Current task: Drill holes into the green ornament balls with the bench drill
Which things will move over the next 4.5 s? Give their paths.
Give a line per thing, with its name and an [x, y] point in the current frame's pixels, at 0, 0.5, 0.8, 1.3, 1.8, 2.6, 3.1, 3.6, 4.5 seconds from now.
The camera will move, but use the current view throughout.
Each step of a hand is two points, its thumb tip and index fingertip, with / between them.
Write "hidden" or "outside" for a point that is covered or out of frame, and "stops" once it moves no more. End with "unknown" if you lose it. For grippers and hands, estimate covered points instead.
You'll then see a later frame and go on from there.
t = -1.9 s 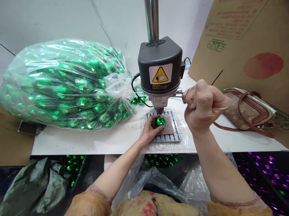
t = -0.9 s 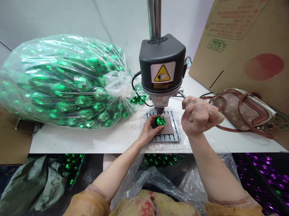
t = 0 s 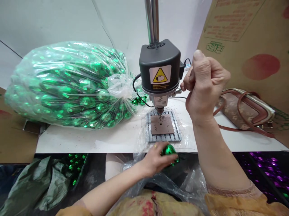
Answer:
drill press feed lever: [186, 86] [185, 85] [185, 84] [185, 86] [187, 88] [186, 92] [182, 94] [182, 96] [185, 84]
green ornament ball: hidden hidden hidden [149, 115] [158, 117] [162, 120] [162, 121] [162, 121] [165, 141]
left hand: [170, 158]/[175, 153] [143, 107]/[144, 105] unknown
right hand: [198, 50]/[195, 80] [198, 53]/[193, 83] [197, 53]/[192, 83] [200, 55]/[195, 83] [200, 55]/[195, 84] [201, 68]/[194, 96] [196, 86]/[198, 109] [194, 97]/[198, 115] [194, 46]/[196, 78]

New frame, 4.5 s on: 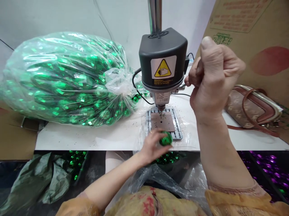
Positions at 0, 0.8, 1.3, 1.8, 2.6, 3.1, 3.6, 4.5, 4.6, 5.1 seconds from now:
drill press feed lever: [191, 79] [189, 79] [192, 80] [193, 81] [192, 84] [186, 91] [185, 92] [191, 79] stops
green ornament ball: hidden hidden [141, 107] [158, 116] [162, 119] [162, 119] [162, 119] [161, 125] [165, 134] hidden
right hand: [206, 32]/[203, 73] [208, 38]/[202, 74] [211, 38]/[202, 76] [213, 42]/[203, 76] [215, 48]/[203, 84] [207, 80]/[202, 107] [202, 91]/[202, 114] [206, 31]/[203, 72] [207, 31]/[202, 72] [211, 35]/[203, 76]

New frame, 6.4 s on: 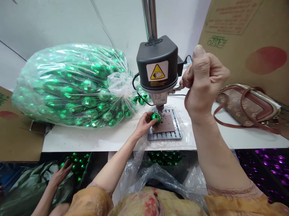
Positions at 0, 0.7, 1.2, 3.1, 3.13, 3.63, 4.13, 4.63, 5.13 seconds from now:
drill press feed lever: [185, 83] [185, 83] [181, 91] hidden hidden hidden [190, 81] [185, 81] [186, 81]
green ornament ball: [156, 118] [161, 119] [162, 119] [168, 141] [170, 142] [165, 142] [165, 141] [165, 141] [167, 147]
left hand: [158, 118]/[154, 114] [166, 123]/[161, 115] [166, 123]/[160, 115] [173, 148]/[175, 145] [173, 149]/[175, 146] [169, 148]/[169, 137] [169, 149]/[164, 134] [168, 149]/[164, 135] [171, 156]/[172, 154]
right hand: [199, 47]/[194, 78] [199, 50]/[193, 80] [197, 77]/[196, 102] unknown

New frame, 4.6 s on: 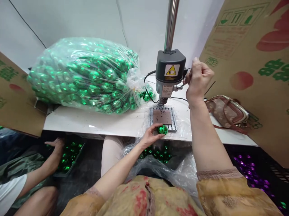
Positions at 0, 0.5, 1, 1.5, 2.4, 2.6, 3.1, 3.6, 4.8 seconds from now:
drill press feed lever: [186, 80] [187, 81] [185, 82] [185, 80] [185, 80] [185, 80] [185, 80] [183, 84] [182, 90]
green ornament ball: hidden hidden hidden hidden [156, 110] [158, 112] [162, 114] stops
left hand: [165, 135]/[162, 125] [167, 141]/[167, 141] [155, 149]/[161, 149] [149, 100]/[150, 95] [160, 112]/[156, 107] [161, 114]/[158, 107] [165, 118]/[162, 110] stops
right hand: [198, 53]/[192, 75] [197, 55]/[190, 76] [194, 61]/[189, 80] [192, 61]/[189, 82] [194, 60]/[190, 80] [194, 60]/[190, 79] [195, 61]/[192, 79] [194, 68]/[192, 86] [188, 90]/[191, 104]

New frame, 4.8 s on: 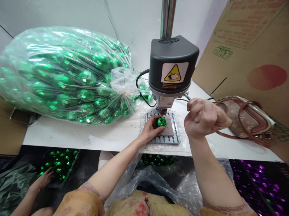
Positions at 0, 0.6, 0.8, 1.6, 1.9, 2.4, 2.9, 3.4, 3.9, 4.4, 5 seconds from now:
drill press feed lever: [190, 100] [196, 87] [197, 86] [196, 87] [197, 87] [197, 88] [197, 89] [196, 91] [191, 97] [190, 100] [194, 93]
green ornament ball: [162, 122] [161, 123] [169, 156] hidden hidden hidden hidden hidden hidden hidden hidden
green ornament ball: hidden hidden hidden hidden hidden [149, 116] [159, 120] [161, 122] stops
left hand: [166, 126]/[160, 117] [165, 127]/[159, 118] [170, 163]/[172, 156] unknown
right hand: [202, 105]/[203, 121] [214, 56]/[208, 88] [219, 54]/[210, 87] [223, 55]/[208, 89] [223, 56]/[207, 89] [223, 56]/[209, 89] [223, 56]/[209, 89] [222, 62]/[206, 93] [213, 91]/[204, 115] [204, 101]/[205, 120] [216, 67]/[205, 96]

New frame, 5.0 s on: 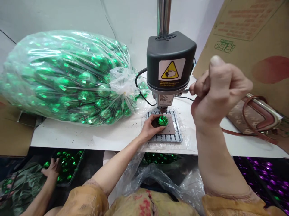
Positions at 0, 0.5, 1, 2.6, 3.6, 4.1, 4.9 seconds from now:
green ornament ball: [163, 121] [172, 168] hidden hidden hidden hidden hidden
green ornament ball: hidden hidden hidden [143, 99] [159, 118] [162, 119] [163, 121]
left hand: [166, 126]/[161, 116] [166, 176]/[177, 173] [166, 198]/[165, 196] [146, 101]/[145, 96] [163, 121]/[157, 113] [164, 124]/[158, 115] [166, 125]/[161, 116]
right hand: [215, 62]/[205, 93] [224, 50]/[213, 84] [227, 59]/[210, 76] [221, 57]/[206, 90] [223, 59]/[207, 90] [224, 59]/[208, 91] [218, 79]/[204, 109]

